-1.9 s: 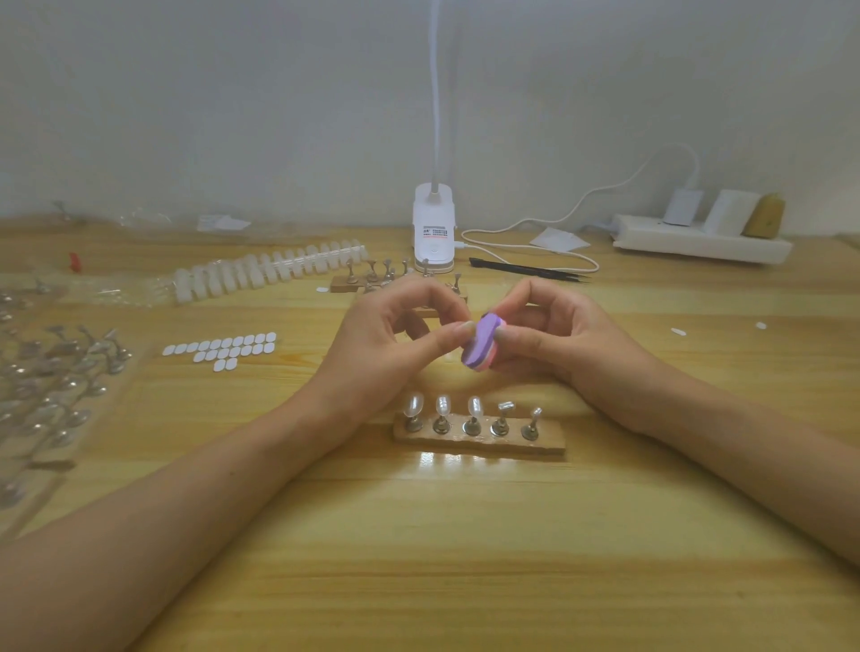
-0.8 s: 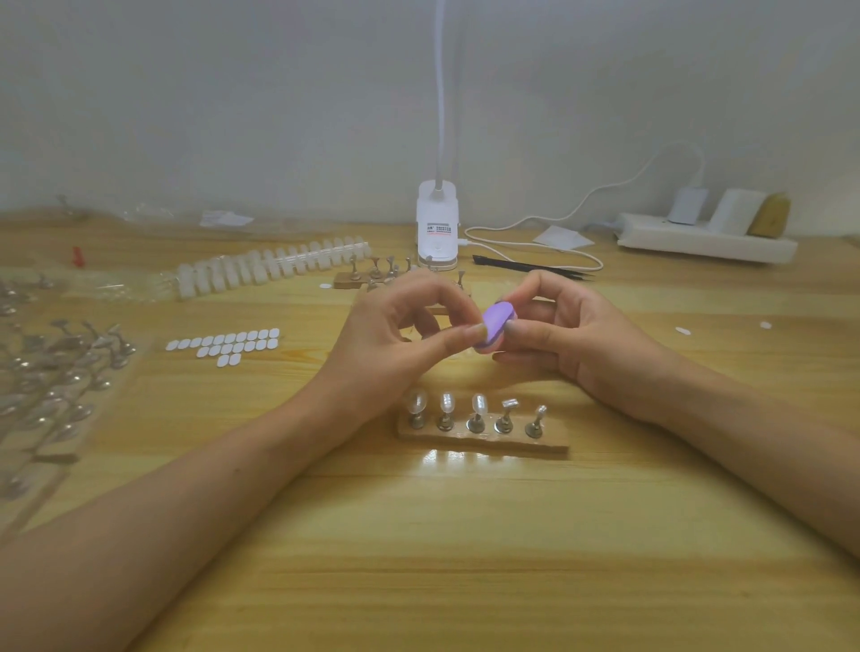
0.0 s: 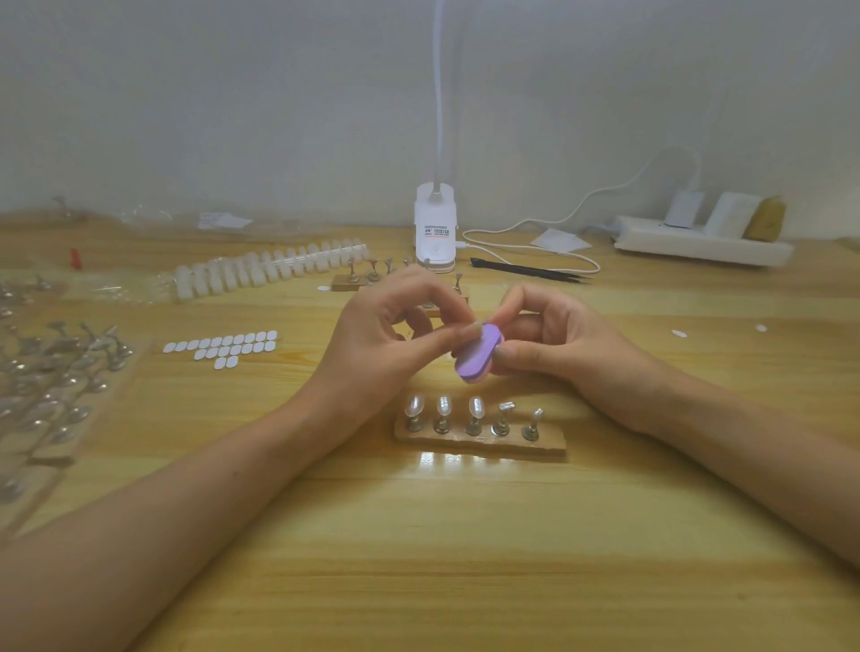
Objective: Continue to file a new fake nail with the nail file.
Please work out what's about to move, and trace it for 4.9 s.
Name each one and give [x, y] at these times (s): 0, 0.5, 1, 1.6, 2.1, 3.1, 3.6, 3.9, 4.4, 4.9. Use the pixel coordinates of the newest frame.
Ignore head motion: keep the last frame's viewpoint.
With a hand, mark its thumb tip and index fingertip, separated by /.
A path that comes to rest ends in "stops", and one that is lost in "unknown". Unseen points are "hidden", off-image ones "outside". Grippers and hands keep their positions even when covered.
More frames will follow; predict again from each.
purple and pink nail buffer: [478, 352] [477, 354] [492, 322] [482, 348] [476, 357] [511, 369] stops
clear fake nail: [480, 327] [477, 324] [478, 323] [479, 326] [476, 325] [476, 337] [482, 338] [545, 357] [511, 400] [502, 406]
left hand: [476, 329]/[470, 332] [475, 326]/[468, 329] [480, 328]/[473, 331] [477, 328]/[472, 332] [475, 326]/[470, 326] [481, 334]/[471, 342] [485, 324]/[498, 328] [517, 434]/[526, 345] [532, 412]/[517, 352] [530, 413]/[515, 332]
right hand: [488, 341]/[493, 323] [484, 346]/[493, 328] [501, 323]/[504, 308] [489, 337]/[497, 322] [488, 340]/[499, 324] [495, 358]/[493, 311] [489, 352]/[488, 329] [547, 366]/[547, 344] [511, 413]/[515, 401] [501, 422]/[498, 406]

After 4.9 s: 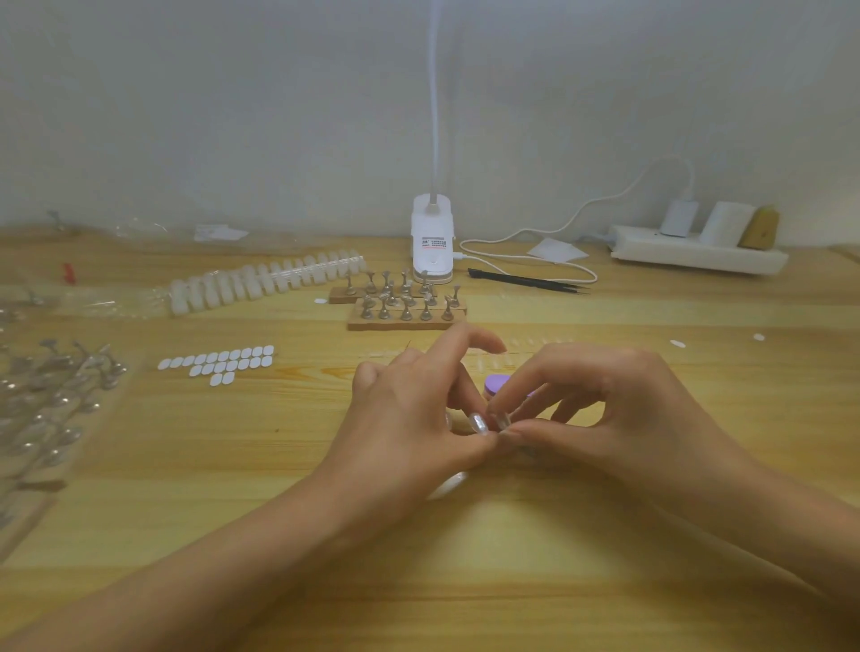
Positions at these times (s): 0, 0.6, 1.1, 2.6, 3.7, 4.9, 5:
purple and pink nail buffer: [497, 384] [497, 384] [497, 384] [497, 384] [497, 384] [510, 397] [511, 399]
left hand: [532, 429]/[515, 346] [534, 434]/[513, 330] [534, 434]/[516, 331] [473, 356]/[469, 349] [467, 331]/[462, 339] [465, 326]/[457, 338] [464, 326]/[455, 335]
right hand: [502, 438]/[499, 423] [497, 441]/[501, 427] [489, 410]/[505, 412] [523, 381]/[517, 317] [524, 373]/[522, 312] [518, 401]/[508, 383] [517, 401]/[513, 386]

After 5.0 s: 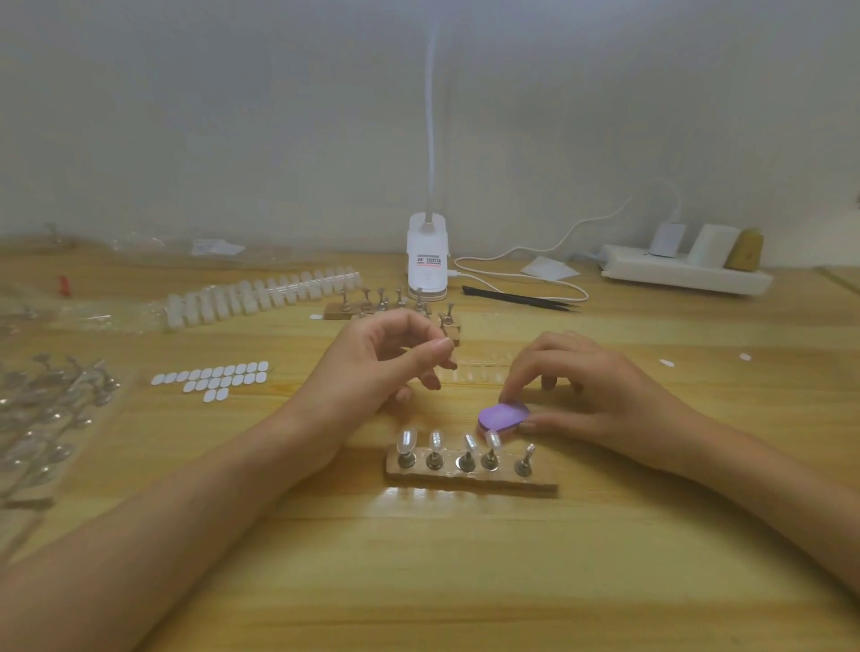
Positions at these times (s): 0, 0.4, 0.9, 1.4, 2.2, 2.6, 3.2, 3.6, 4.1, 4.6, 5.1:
purple and pink nail buffer: [503, 418] [494, 370] [497, 380] [493, 386] [513, 357] [503, 366] [489, 387] [504, 370] [500, 372] [498, 376] [504, 369]
clear fake nail: [453, 343] [473, 356] [482, 377] stops
left hand: [457, 346]/[448, 354] [476, 360]/[473, 366] [490, 384]/[470, 385] [493, 383]/[472, 384] [485, 375]/[471, 379] stops
right hand: [509, 420]/[505, 404] [498, 381]/[496, 369] [500, 371]/[482, 361] [496, 373]/[495, 361] [519, 352]/[516, 348] [509, 359]/[508, 351] [500, 370]/[504, 361] [507, 363]/[513, 354] [509, 357]/[511, 352] [503, 364]/[511, 357] [507, 363]/[516, 357]

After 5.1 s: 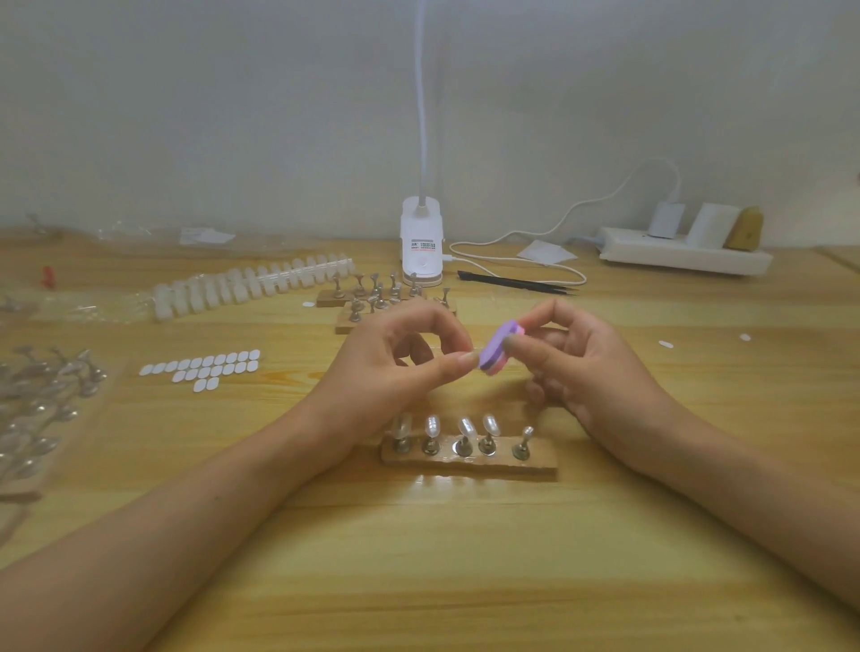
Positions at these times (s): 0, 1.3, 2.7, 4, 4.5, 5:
purple and pink nail buffer: [500, 348] [480, 378] [493, 355] [478, 372] [474, 379] [490, 358]
right hand: [503, 344]/[512, 339] [487, 364]/[501, 354] [495, 353]/[504, 345] [488, 367]/[494, 357] [485, 372]/[490, 361] [501, 352]/[500, 345]

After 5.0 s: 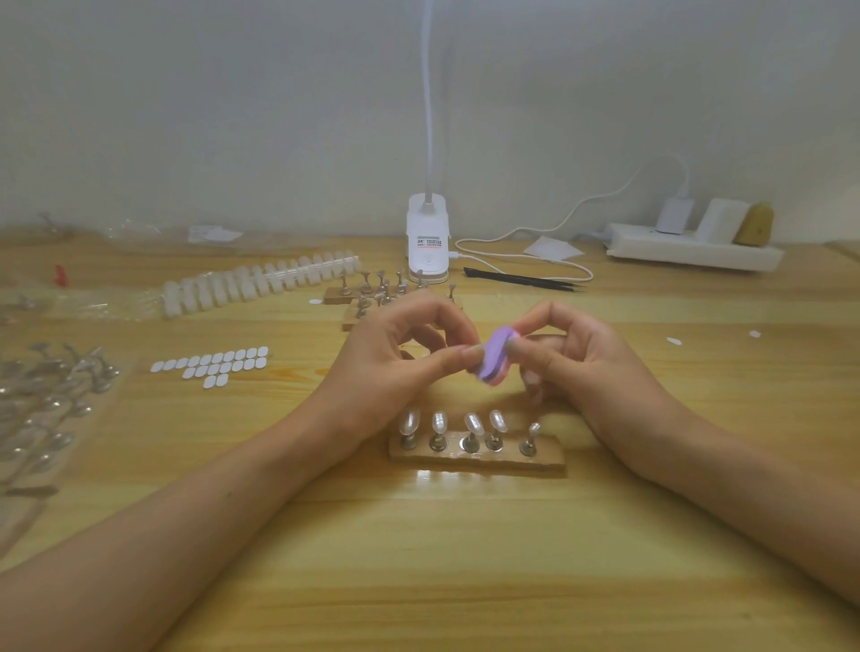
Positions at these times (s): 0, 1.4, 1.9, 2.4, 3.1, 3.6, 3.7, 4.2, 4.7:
purple and pink nail buffer: [497, 355] [508, 345] [499, 352] [510, 337] [519, 324] [514, 328] [486, 368] [503, 344] [487, 368]
right hand: [508, 349]/[507, 342] [519, 343]/[510, 332] [511, 349]/[511, 338] [519, 340]/[518, 331] [523, 334]/[523, 323] [517, 333]/[507, 312] [499, 357]/[492, 340] [514, 338]/[503, 323] [501, 362]/[491, 342]

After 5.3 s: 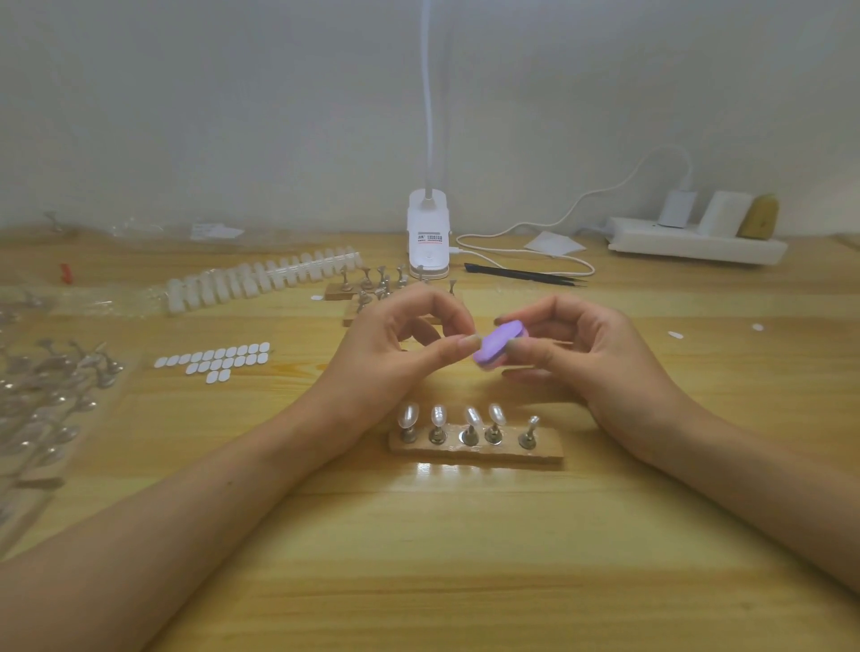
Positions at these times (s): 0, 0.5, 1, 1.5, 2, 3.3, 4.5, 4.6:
purple and pink nail buffer: [499, 344] [494, 357] [485, 367] [495, 351] [493, 358] [521, 315] [482, 368] [508, 330]
right hand: [506, 342]/[499, 326] [509, 346]/[498, 326] [502, 359]/[491, 340] [506, 343]/[495, 325] [505, 344]/[495, 333] [532, 302]/[518, 301] [496, 355]/[485, 344] [518, 321]/[507, 315]

